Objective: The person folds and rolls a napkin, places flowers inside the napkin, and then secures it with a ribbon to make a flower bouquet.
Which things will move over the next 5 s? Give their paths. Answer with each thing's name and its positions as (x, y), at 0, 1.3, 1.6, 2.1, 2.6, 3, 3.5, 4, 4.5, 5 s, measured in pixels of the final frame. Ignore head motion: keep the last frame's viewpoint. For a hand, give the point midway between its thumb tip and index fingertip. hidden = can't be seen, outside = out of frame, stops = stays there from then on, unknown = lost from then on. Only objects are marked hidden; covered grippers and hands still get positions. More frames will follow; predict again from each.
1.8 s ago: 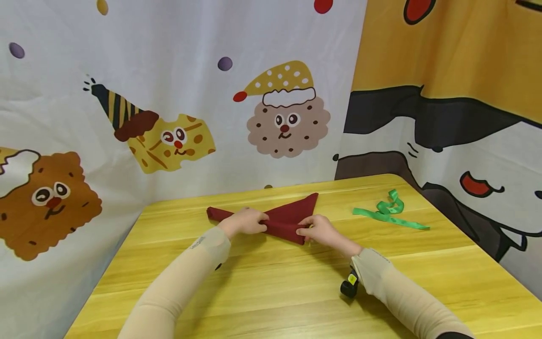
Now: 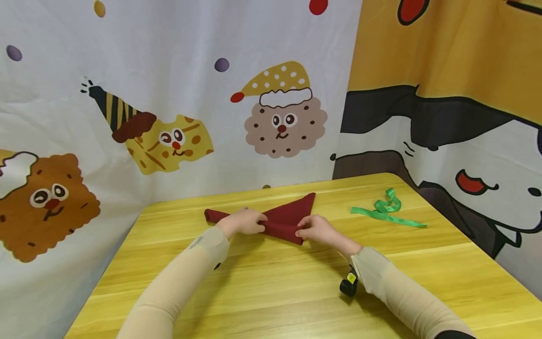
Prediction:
left hand: (268, 225) (284, 226) unknown

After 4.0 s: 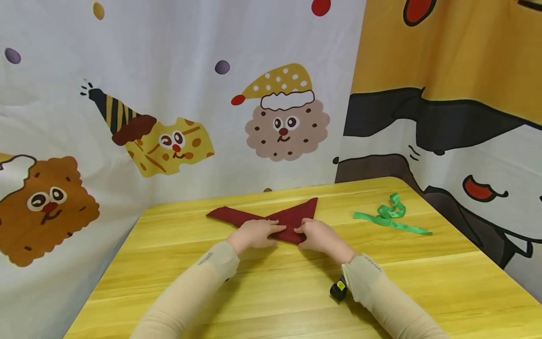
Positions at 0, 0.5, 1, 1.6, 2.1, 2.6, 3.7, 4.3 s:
left hand: (283, 237) (283, 235) (284, 232) (282, 232) (285, 227) (287, 224) (299, 228) unknown
right hand: (298, 241) (299, 238) (300, 237) (302, 240) (304, 237) (304, 232) (306, 223) (307, 226)

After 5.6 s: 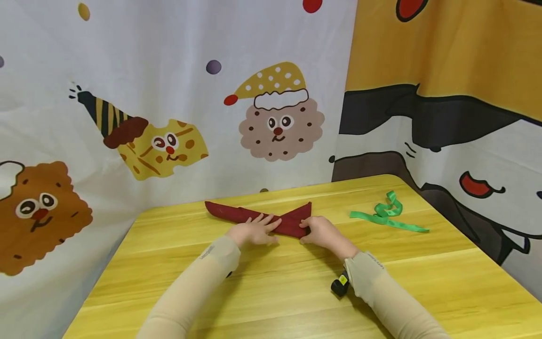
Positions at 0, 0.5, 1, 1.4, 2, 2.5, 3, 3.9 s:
left hand: (282, 230) (283, 231) (287, 233) (288, 231) (294, 216) (295, 218) (297, 220) unknown
right hand: (301, 235) (303, 234) (307, 235) (309, 233) (313, 222) (314, 221) (314, 221) (318, 224)

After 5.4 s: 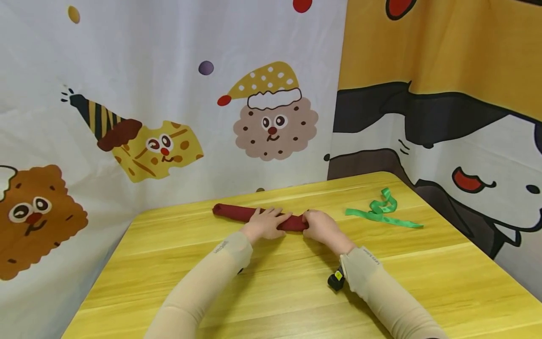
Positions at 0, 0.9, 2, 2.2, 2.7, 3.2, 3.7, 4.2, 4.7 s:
dark red cloth napkin: (263, 218) (264, 222) (260, 220) (260, 220) (261, 219) (263, 221) (258, 227) (257, 236) (254, 243)
green satin ribbon: (381, 211) (381, 211) (381, 211) (381, 211) (381, 211) (381, 211) (381, 211) (381, 211) (345, 214)
right hand: (306, 229) (310, 220) (304, 221) (303, 223) (303, 225) (300, 231) (291, 247) (280, 270) (273, 288)

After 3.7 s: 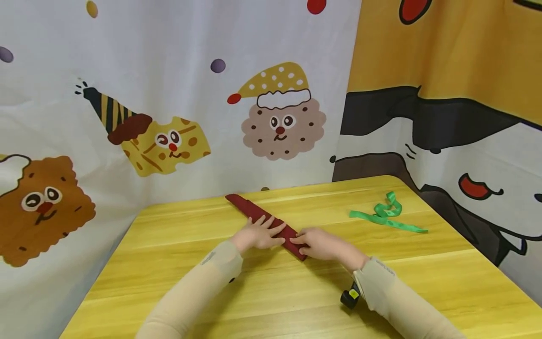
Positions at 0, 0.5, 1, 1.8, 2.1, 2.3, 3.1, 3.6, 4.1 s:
dark red cloth napkin: (268, 224) (267, 234) (266, 240) stops
green satin ribbon: (385, 215) (385, 215) (351, 215) (357, 206) (334, 217) (318, 211) (304, 204) (326, 204) (316, 223)
right hand: (296, 247) (285, 268) (278, 286) (275, 299) (275, 297) (277, 293) (305, 249) (361, 207) (373, 216)

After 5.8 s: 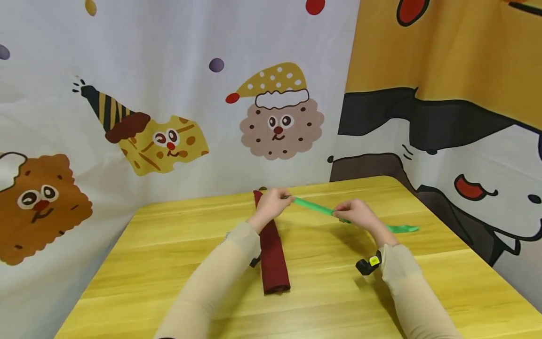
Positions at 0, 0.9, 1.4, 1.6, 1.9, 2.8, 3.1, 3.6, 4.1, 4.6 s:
left hand: (295, 201) (246, 196) (210, 200) (196, 206) (183, 219) (175, 239) (171, 232) (170, 232) (175, 241) (175, 230)
right hand: (334, 213) (319, 209) (325, 209) (330, 211) (330, 216) (315, 232) (323, 219) (335, 215) (353, 218) (353, 206)

